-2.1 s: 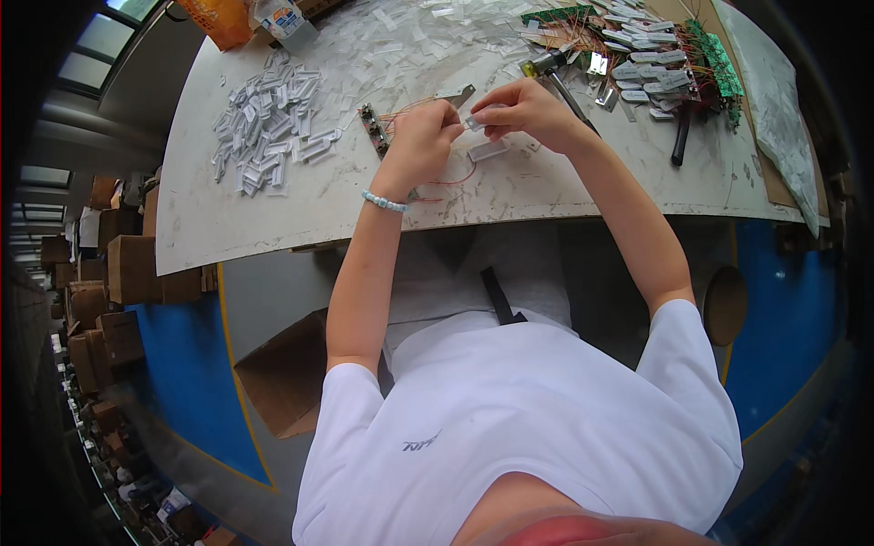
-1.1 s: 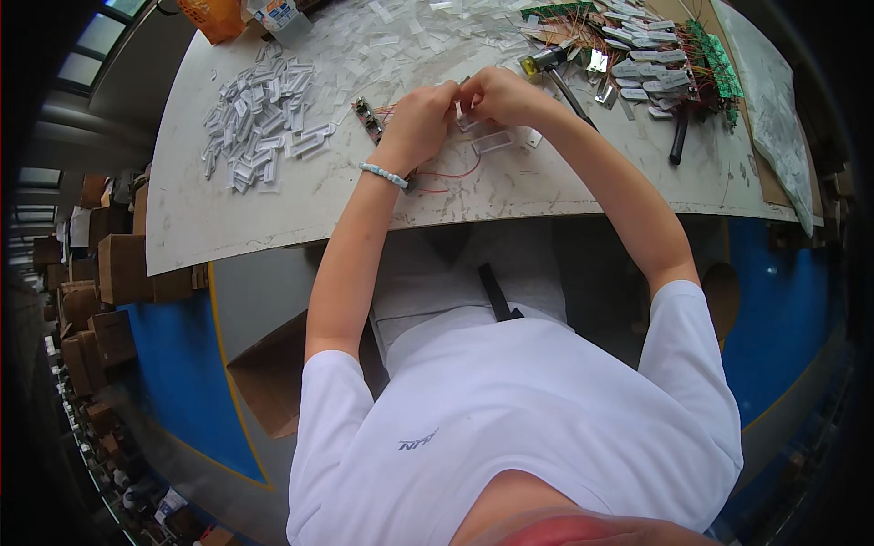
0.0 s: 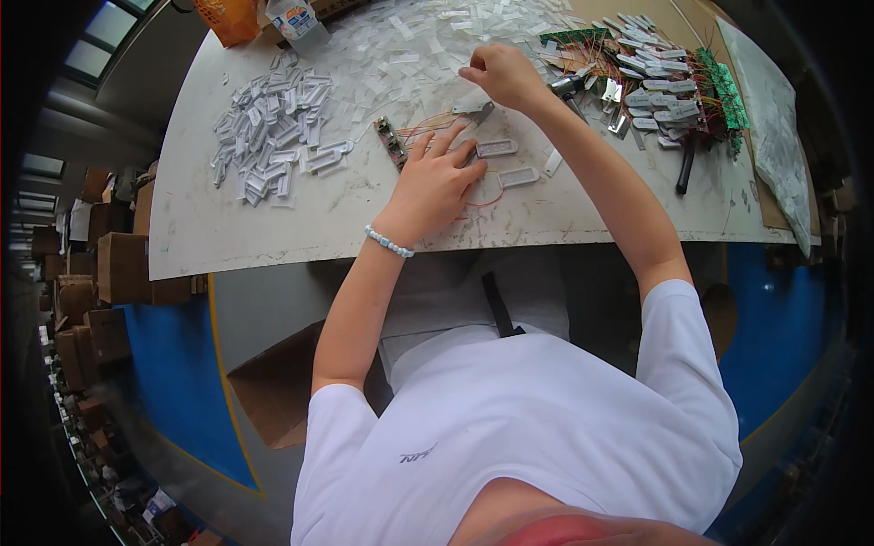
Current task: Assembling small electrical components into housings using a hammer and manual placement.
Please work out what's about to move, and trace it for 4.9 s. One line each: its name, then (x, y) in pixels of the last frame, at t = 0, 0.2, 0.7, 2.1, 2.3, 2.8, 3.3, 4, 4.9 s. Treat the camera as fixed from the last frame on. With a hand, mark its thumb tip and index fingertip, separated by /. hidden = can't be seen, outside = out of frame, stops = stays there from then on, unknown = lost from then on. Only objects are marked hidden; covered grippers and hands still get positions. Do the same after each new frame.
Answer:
black-handled mallet with yellow tip: (579, 113) (579, 113) (579, 113) (579, 113) (579, 113) (596, 137) (538, 170) (585, 132) (582, 129)
clear plastic cover: hidden (466, 61) (521, 122) (493, 146) stops
left hand: (468, 179)/(482, 166) (473, 180)/(485, 167) (466, 179)/(484, 163) (460, 180)/(485, 161) (463, 178)/(488, 159) (464, 178)/(486, 159) (468, 178)/(483, 159) (352, 143)/(357, 121) (473, 121)/(464, 110)
right hand: (464, 82)/(477, 76) (461, 66)/(472, 62) (519, 133)/(515, 119) (499, 149)/(492, 136) (505, 148)/(497, 126) (595, 150)/(594, 153) (557, 187)/(560, 166) (595, 148)/(601, 146) (530, 106)/(523, 97)

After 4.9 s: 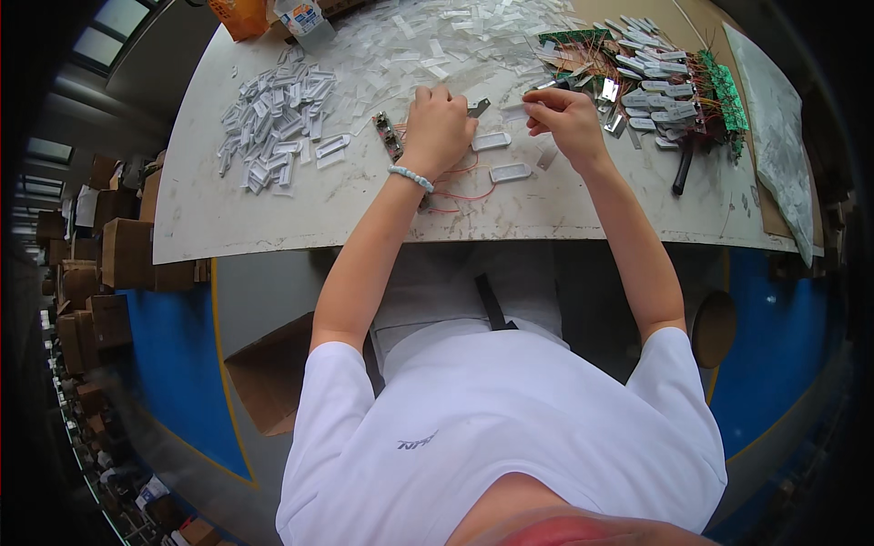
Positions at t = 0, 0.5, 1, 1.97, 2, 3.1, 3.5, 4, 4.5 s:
narrow circuit board with red wires: (396, 150) (396, 150) (396, 134) (405, 171) (405, 172) (389, 149) stops
white plastic housing: hidden (502, 118) (487, 119) (476, 124) (476, 124) (479, 137) stops
clear plastic cover: hidden hidden hidden hidden hidden hidden hidden (445, 68) (493, 75)
left hand: (470, 118)/(462, 107) (473, 128)/(472, 125) (462, 132)/(464, 128) (456, 124)/(453, 112) (456, 125)/(454, 113) (460, 136)/(467, 124) (458, 156)/(470, 146) (466, 169)/(472, 153) (469, 170)/(472, 152)
right hand: (526, 104)/(520, 96) (501, 90)/(500, 106) (492, 110)/(490, 109) (483, 118)/(480, 116) (482, 119)/(480, 117) (486, 135)/(483, 128) (487, 134)/(485, 128) (447, 77)/(455, 66) (488, 78)/(479, 72)

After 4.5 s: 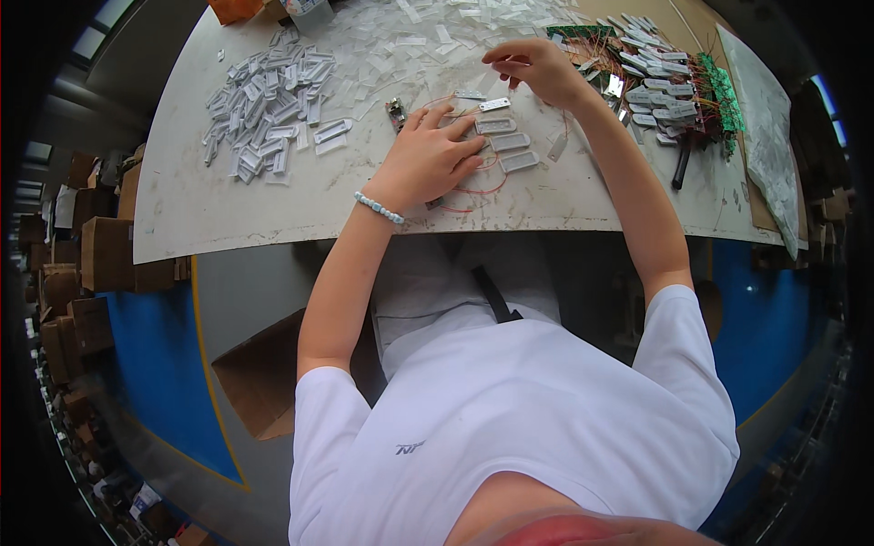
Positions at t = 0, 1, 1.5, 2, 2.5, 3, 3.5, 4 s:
black-handled mallet with yellow tip: (590, 78) (590, 78) (590, 78) (587, 136) (561, 125) (567, 140) (559, 100) (559, 100)
clear plastic cover: (503, 64) (489, 126) stops
right hand: (497, 67)/(487, 61) (493, 129)/(490, 118) (494, 129)/(490, 116) (598, 155)/(593, 139) (571, 149)/(570, 139) (581, 156)/(581, 151) (526, 115)/(529, 103) (496, 129)/(491, 115)

